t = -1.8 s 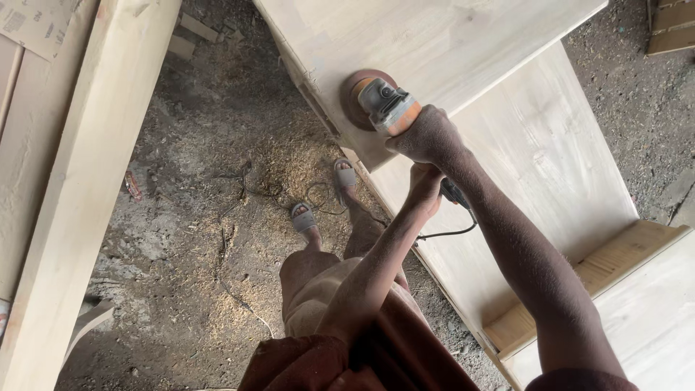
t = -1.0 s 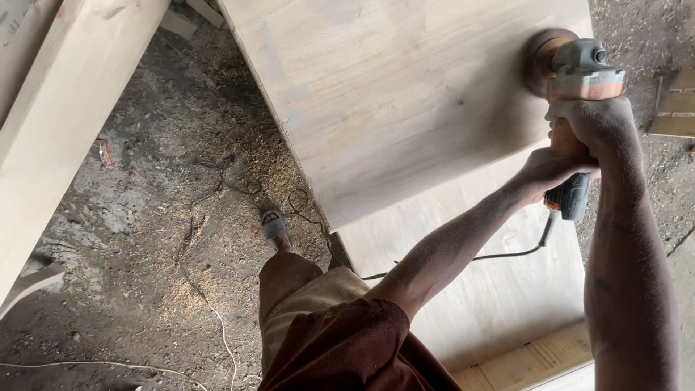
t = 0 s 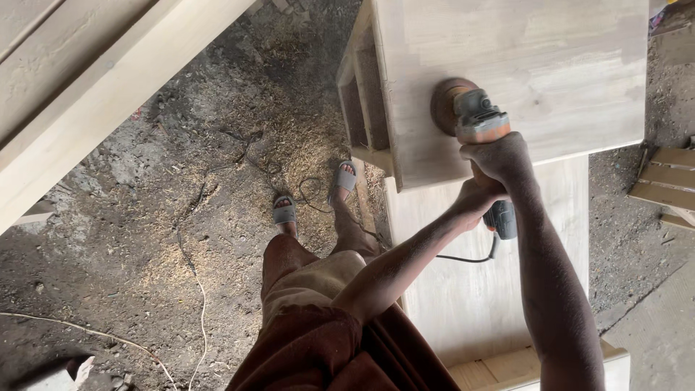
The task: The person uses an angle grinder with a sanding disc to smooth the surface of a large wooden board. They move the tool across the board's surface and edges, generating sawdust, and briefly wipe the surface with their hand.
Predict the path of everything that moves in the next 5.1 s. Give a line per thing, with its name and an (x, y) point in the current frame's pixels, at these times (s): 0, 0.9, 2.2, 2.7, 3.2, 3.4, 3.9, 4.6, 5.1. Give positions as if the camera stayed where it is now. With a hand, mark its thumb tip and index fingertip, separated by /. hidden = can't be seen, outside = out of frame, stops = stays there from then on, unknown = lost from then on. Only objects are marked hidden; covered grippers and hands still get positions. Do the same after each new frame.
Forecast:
orange and gray angle grinder: (488, 135) (488, 130) (573, 135) (565, 142) (558, 128) (594, 113) (587, 145) (614, 160) (486, 160)
left hand: (516, 198)/(510, 190) (524, 182)/(518, 179) (569, 189)/(564, 188) (567, 193)/(561, 194) (566, 178)/(559, 186) (574, 163)/(567, 174) (586, 193)/(576, 203) (591, 217)/(584, 219) (501, 217)/(499, 216)
right hand: (464, 156)/(479, 152) (470, 149)/(484, 146) (568, 148)/(577, 148) (568, 158)/(575, 158) (565, 147)/(568, 147) (593, 130)/(595, 132) (585, 157)/(586, 162) (599, 169)/(606, 172) (468, 178)/(482, 171)

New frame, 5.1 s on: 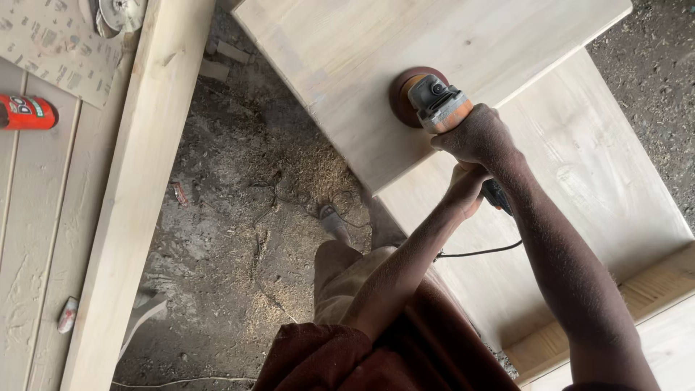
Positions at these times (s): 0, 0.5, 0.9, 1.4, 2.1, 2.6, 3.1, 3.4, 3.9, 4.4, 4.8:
orange and gray angle grinder: (454, 118) (436, 85) outside (488, 33) (392, 93) (448, 55) (413, 75) (377, 102) (384, 107) (378, 103) (383, 107)
left hand: (500, 166)/(500, 165) (487, 136)/(488, 137) (606, 59)/(596, 62) (541, 97)/(535, 91) (449, 137)/(448, 133) (497, 116)/(495, 111) (464, 130)/(462, 125) (437, 144)/(435, 139) (445, 149)/(445, 144) (438, 146)/(440, 142) (439, 150)/(440, 150)
right hand: (438, 148)/(453, 132) (427, 121)/(446, 107) (517, 19)/(535, 11) (457, 66)/(477, 54) (380, 125)/(400, 111) (422, 87)/(439, 80) (392, 111)/(410, 99) (367, 128)/(384, 116) (374, 135)/(396, 121) (370, 133)/(385, 120) (374, 134)/(387, 120)

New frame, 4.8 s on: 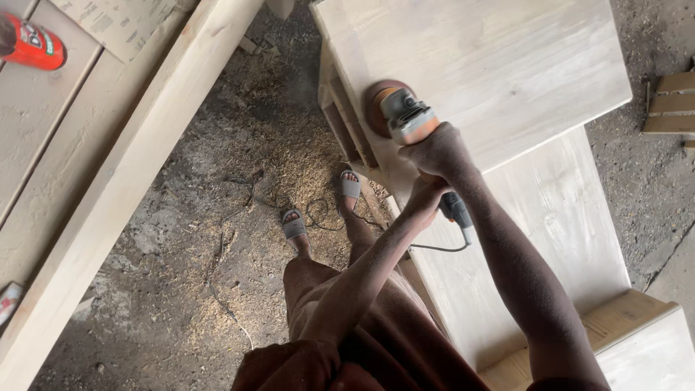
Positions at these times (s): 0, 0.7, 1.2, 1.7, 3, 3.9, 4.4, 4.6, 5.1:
orange and gray angle grinder: (419, 131) (523, 76) (585, 49) (426, 115) (504, 69) (517, 83) (520, 80) (573, 42) (481, 123)
left hand: (464, 180)/(461, 180) (560, 128)/(552, 128) (603, 112)/(589, 115) (475, 158)/(470, 150) (533, 118)/(528, 121) (570, 120)/(563, 119) (560, 122)/(556, 127) (584, 106)/(576, 111) (513, 177)/(510, 173)
right hand: (408, 154)/(420, 144) (507, 100)/(520, 95) (538, 73)/(552, 67) (420, 135)/(429, 124) (508, 88)/(516, 86) (530, 93)/(538, 90) (534, 94)/(538, 92) (564, 58)/(573, 58) (466, 142)/(481, 133)

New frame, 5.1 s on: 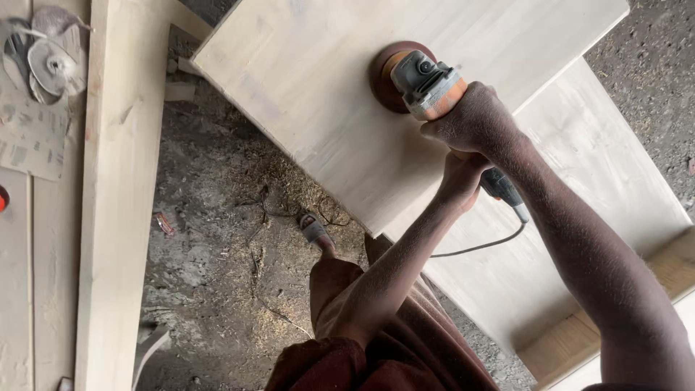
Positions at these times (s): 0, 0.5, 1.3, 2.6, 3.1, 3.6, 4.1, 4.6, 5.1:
orange and gray angle grinder: (444, 100) (399, 151) outside outside (552, 42) (419, 185) (520, 120) (642, 16) (478, 163)
left hand: (500, 153)/(499, 146) (463, 193)/(458, 181) (650, 55)/(630, 47) (648, 61)/(636, 58) (601, 113)/(587, 104) (476, 229)/(473, 222) (560, 180)/(555, 175) (671, 104)/(656, 105) (529, 217)/(522, 204)
right hand: (429, 133)/(447, 112) (391, 182)/(406, 162) (548, 26)/(555, 8) (570, 13)/(583, 1) (525, 78)/(536, 65) (407, 215)/(423, 202) (493, 152)/(503, 141) (599, 52)/(607, 32) (459, 192)/(471, 181)

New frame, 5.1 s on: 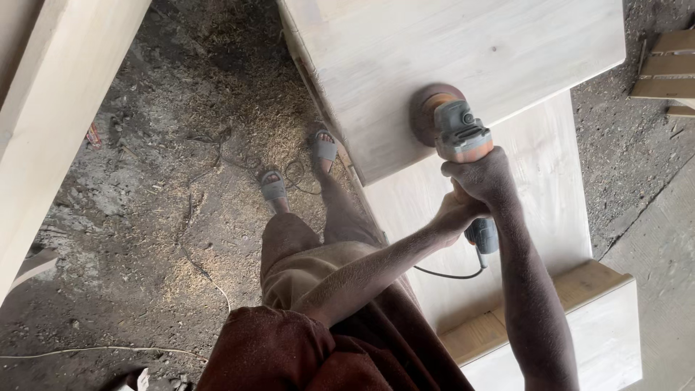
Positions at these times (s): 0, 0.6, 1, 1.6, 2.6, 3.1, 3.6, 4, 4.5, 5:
orange and gray angle grinder: (470, 152) (438, 164) (556, 92) (532, 116) (537, 120) (529, 132) (533, 120) (580, 95) (570, 81) (577, 50)
left hand: (498, 211)/(492, 201) (471, 217)/(470, 215) (566, 159)/(560, 158) (555, 174)/(554, 169) (542, 182)/(544, 177) (544, 186)/(543, 184) (550, 181)/(549, 177) (563, 168)/(561, 169) (563, 153)/(563, 153) (564, 130)/(563, 127)
right hand: (449, 172)/(460, 166) (421, 183)/(434, 175) (530, 117)/(541, 108) (526, 129)/(535, 124) (543, 128)/(550, 127) (534, 140)/(543, 135) (535, 129)/(542, 126) (555, 114)/(563, 115) (560, 88)/(568, 89) (563, 60)/(571, 59)

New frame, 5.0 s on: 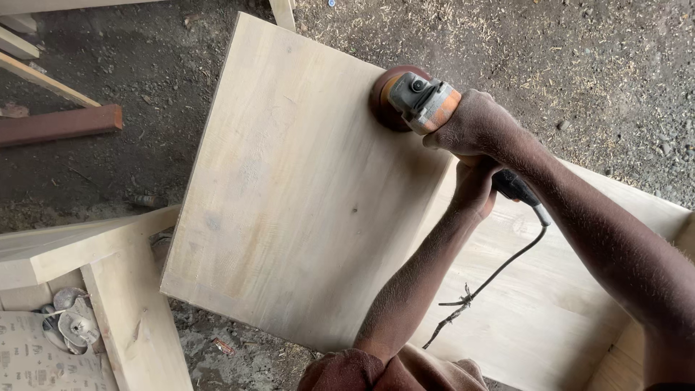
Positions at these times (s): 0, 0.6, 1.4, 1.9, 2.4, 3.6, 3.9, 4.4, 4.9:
orange and gray angle grinder: (442, 112) (409, 112) (355, 153) (320, 230) (358, 88) (277, 245) (285, 231) (267, 248) (265, 254)
left hand: (503, 164)/(502, 158) (477, 163)/(476, 161) (425, 186)/(424, 176) (388, 248)/(381, 228) (438, 122)/(437, 117) (350, 257)/(348, 244) (360, 249)/(360, 239) (338, 256)/(339, 246) (334, 262)/(335, 253)
right hand: (428, 149)/(439, 132) (398, 158)/(410, 139) (347, 189)/(360, 170) (314, 257)/(326, 235) (340, 133)/(340, 119) (285, 278)/(289, 259) (293, 267)/(299, 248) (277, 277)/(283, 257) (272, 280)/(279, 260)

